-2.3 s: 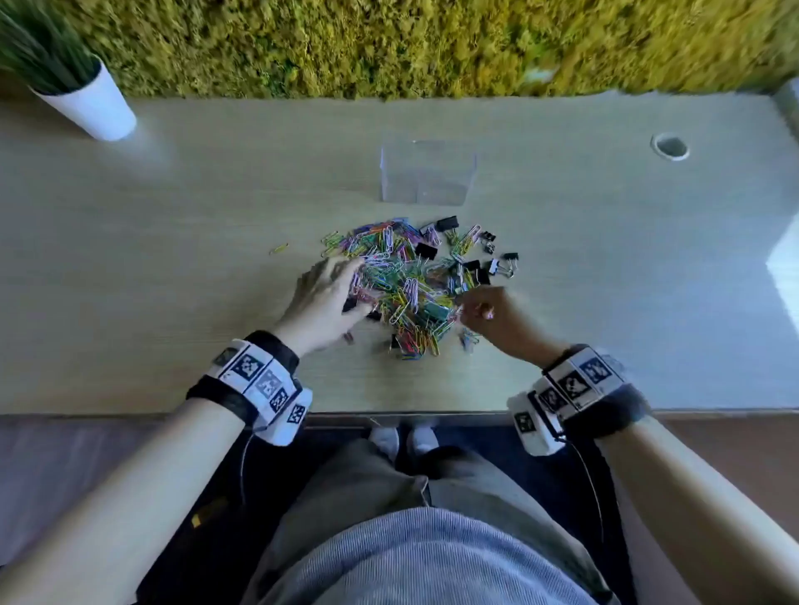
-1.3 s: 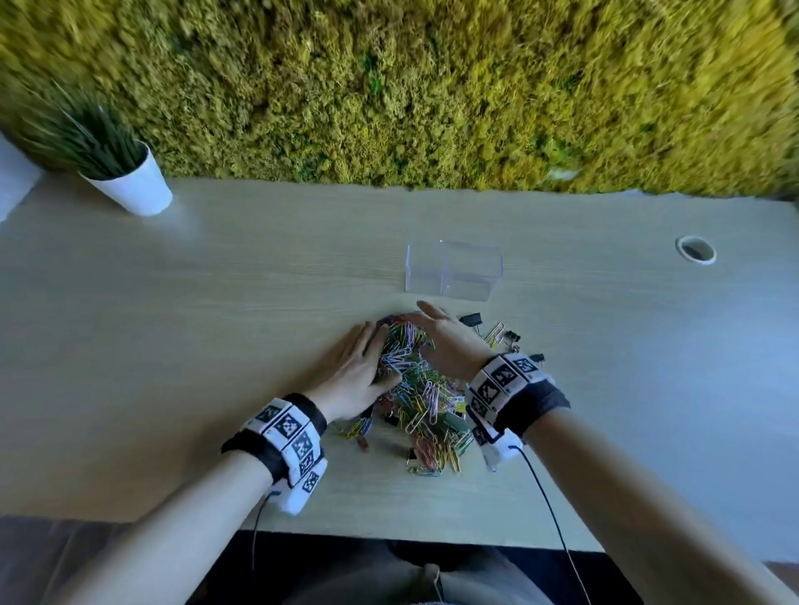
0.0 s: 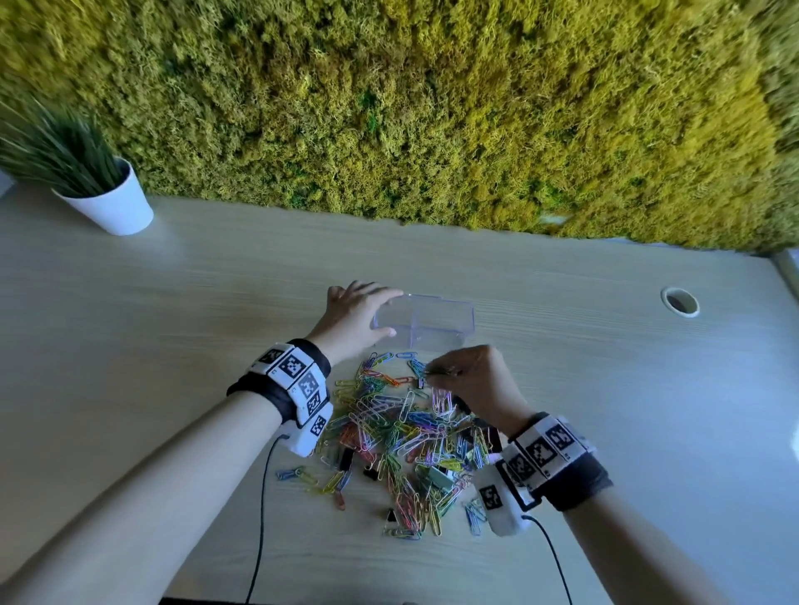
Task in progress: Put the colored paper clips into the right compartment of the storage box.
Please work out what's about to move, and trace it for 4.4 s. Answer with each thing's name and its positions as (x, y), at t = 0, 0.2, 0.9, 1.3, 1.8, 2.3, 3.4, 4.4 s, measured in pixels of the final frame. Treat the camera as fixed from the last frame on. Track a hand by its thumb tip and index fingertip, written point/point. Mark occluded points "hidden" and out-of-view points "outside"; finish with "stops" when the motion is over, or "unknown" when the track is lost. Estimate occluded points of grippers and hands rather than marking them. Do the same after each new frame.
pile of colored paper clips: (406, 439) (406, 439) (415, 439) (430, 440) (415, 449) (421, 440) (421, 440) (417, 453)
small pinch of paper clips: (432, 372) (441, 311) (436, 340) (436, 340) (436, 340) (436, 340) hidden hidden
left hand: (395, 329)/(401, 286) (390, 335)/(374, 277) (359, 503)/(358, 382) (410, 446)/(393, 351) (391, 341)/(385, 280) (385, 325)/(390, 289) (319, 472)/(298, 430) (315, 475)/(302, 465)
right hand: (431, 381)/(428, 369) (446, 321)/(446, 310) (469, 471)/(467, 381) (458, 420)/(457, 369) (418, 418)/(394, 395) (432, 389)/(430, 377) (440, 378)/(419, 360) (398, 422)/(390, 366)

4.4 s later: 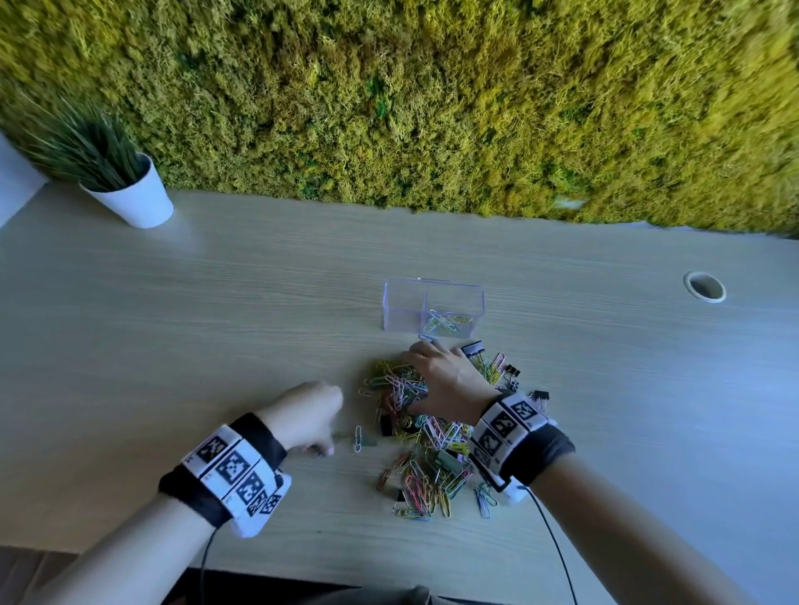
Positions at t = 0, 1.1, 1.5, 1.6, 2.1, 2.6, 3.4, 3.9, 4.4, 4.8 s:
tangled bunch of paper clips: hidden (456, 273) (459, 241) (451, 260) hidden hidden hidden hidden hidden hidden
small pinch of paper clips: hidden hidden hidden hidden hidden hidden (421, 385) (451, 324) hidden hidden
left hand: (327, 456)/(314, 446) (400, 313)/(405, 271) (400, 313)/(405, 273) (400, 313)/(405, 272) (396, 324)/(387, 270) (402, 409)/(406, 373) (396, 315)/(397, 273) (394, 316)/(398, 276) (395, 316)/(398, 274) (432, 352)/(443, 324)
right hand: (408, 406)/(401, 352) (470, 282)/(472, 267) (469, 246)/(475, 232) (466, 266)/(467, 252) (471, 338)/(452, 331) (436, 393)/(428, 352) (436, 392)/(421, 385) (453, 333)/(452, 320) (454, 301)/(451, 286) (504, 357)/(474, 335)

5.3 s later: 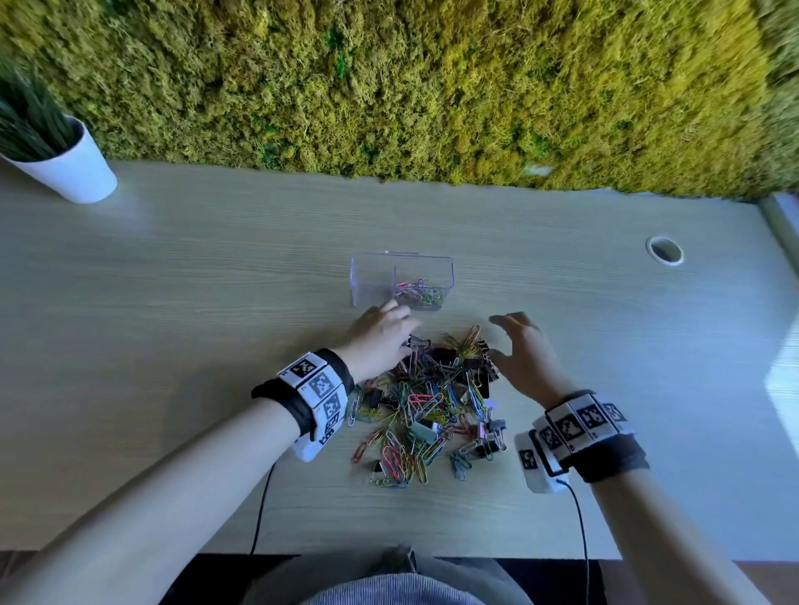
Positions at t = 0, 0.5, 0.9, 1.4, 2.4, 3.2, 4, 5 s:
small pinch of paper clips: hidden hidden hidden (427, 349) (412, 291) hidden hidden hidden
black binder clip: hidden (386, 339) (342, 302) (323, 322) (318, 329) stops
black binder clip: hidden hidden hidden hidden (386, 359) (322, 321) (329, 314) (329, 314)
black binder clip: hidden hidden hidden hidden hidden hidden (371, 392) (352, 319)
left hand: (410, 347)/(419, 321) (398, 352)/(391, 341) (360, 305)/(357, 309) (334, 325)/(326, 310) (394, 364)/(385, 351) (327, 330)/(318, 304) (380, 415)/(377, 383) (354, 327)/(352, 315)
right hand: (494, 350)/(489, 317) (422, 389)/(417, 344) (421, 384)/(402, 358) (426, 363)/(428, 349) (429, 294)/(421, 274) (433, 368)/(396, 360) (411, 388)/(392, 353) (429, 337)/(430, 327)

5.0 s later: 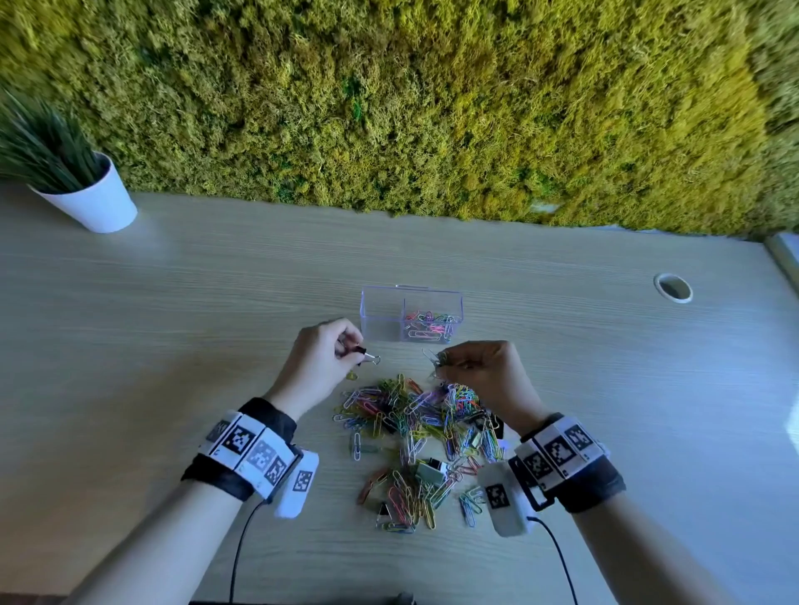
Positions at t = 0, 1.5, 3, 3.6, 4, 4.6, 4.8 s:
pile of colored paper clips: (419, 439) (437, 457) (419, 452) stops
large black binder clip: hidden hidden (424, 377) (374, 348) (381, 347) stops
small black binder clip: hidden hidden hidden hidden (475, 390) (499, 355) (509, 356)
left hand: (362, 360)/(361, 348) (418, 461)/(415, 389) (430, 384)/(431, 377) (376, 358)/(376, 340) (379, 360)/(380, 339) (374, 372)/(377, 342) (388, 395)/(396, 364)
right hand: (439, 373)/(440, 363) (467, 403)/(465, 370) (502, 353)/(498, 347) (468, 400)/(448, 375) (470, 399)/(470, 390) (510, 354)/(501, 345) (466, 373)/(449, 351)

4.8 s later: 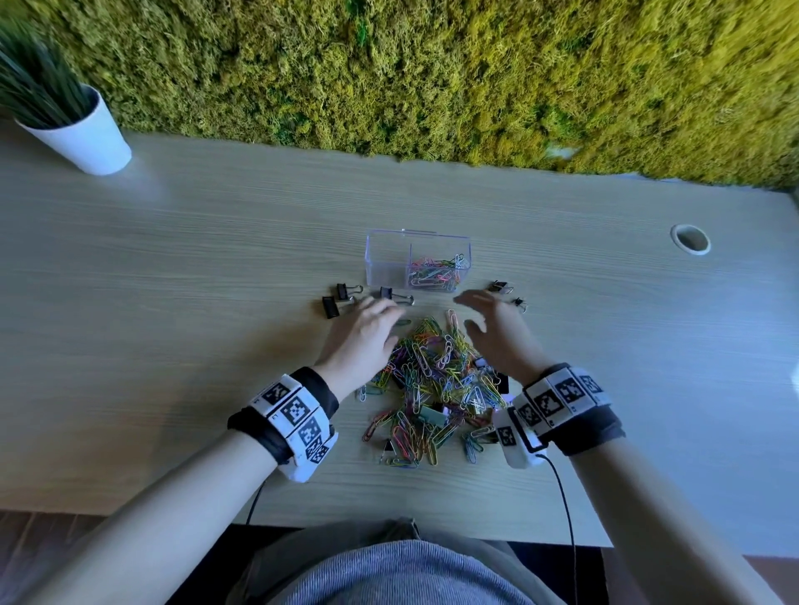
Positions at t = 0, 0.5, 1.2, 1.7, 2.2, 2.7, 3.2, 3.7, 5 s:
small pinch of paper clips: hidden hidden hidden hidden hidden (431, 348) (446, 264) hidden hidden
left hand: (393, 340)/(402, 311) (389, 319)/(391, 302) (389, 267)/(382, 221) (386, 265)/(383, 224) (386, 263)/(382, 224) (385, 262)/(383, 224) (385, 262)/(383, 224) (386, 264)/(382, 223) (415, 431)/(425, 332)
right hand: (472, 320)/(455, 298) (429, 379)/(449, 331) (457, 300)/(458, 290) (443, 258)/(437, 241) (427, 357)/(403, 338) (432, 352)/(415, 336) (449, 275)/(445, 263) (460, 255)/(440, 240) (471, 432)/(473, 356)

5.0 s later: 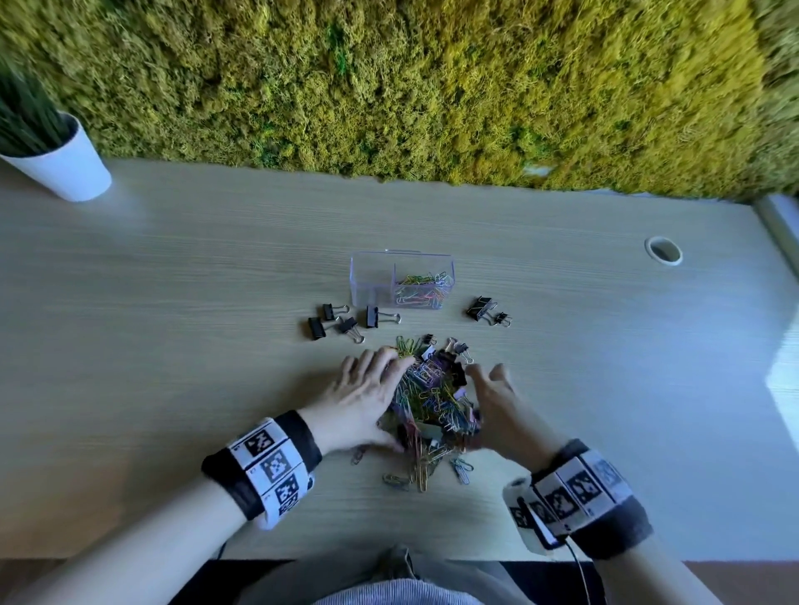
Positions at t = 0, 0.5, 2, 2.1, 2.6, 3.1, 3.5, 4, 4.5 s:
pile of colored paper clips: (431, 402) (417, 409) stops
black binder clip: hidden hidden hidden hidden (455, 361) (450, 360) (473, 327) (482, 322) hidden
small black binder clip: hidden hidden hidden hidden (423, 348) (419, 354) (421, 337) (426, 322) (441, 315)
left hand: (405, 452)/(412, 351) (387, 391)/(371, 343) (408, 351)/(403, 339) (414, 349)/(413, 337) (426, 358)/(426, 341) (417, 364)/(427, 347) (421, 348)/(419, 337) (424, 329)/(418, 324) (422, 325)/(424, 322)
right hand: (461, 450)/(461, 372) (429, 387)/(431, 357) (434, 261)/(429, 252) (432, 267)/(426, 253) (463, 350)/(454, 340) (451, 371)/(452, 357) (478, 335)/(480, 332) (470, 360)/(450, 350) (469, 353)/(432, 338)

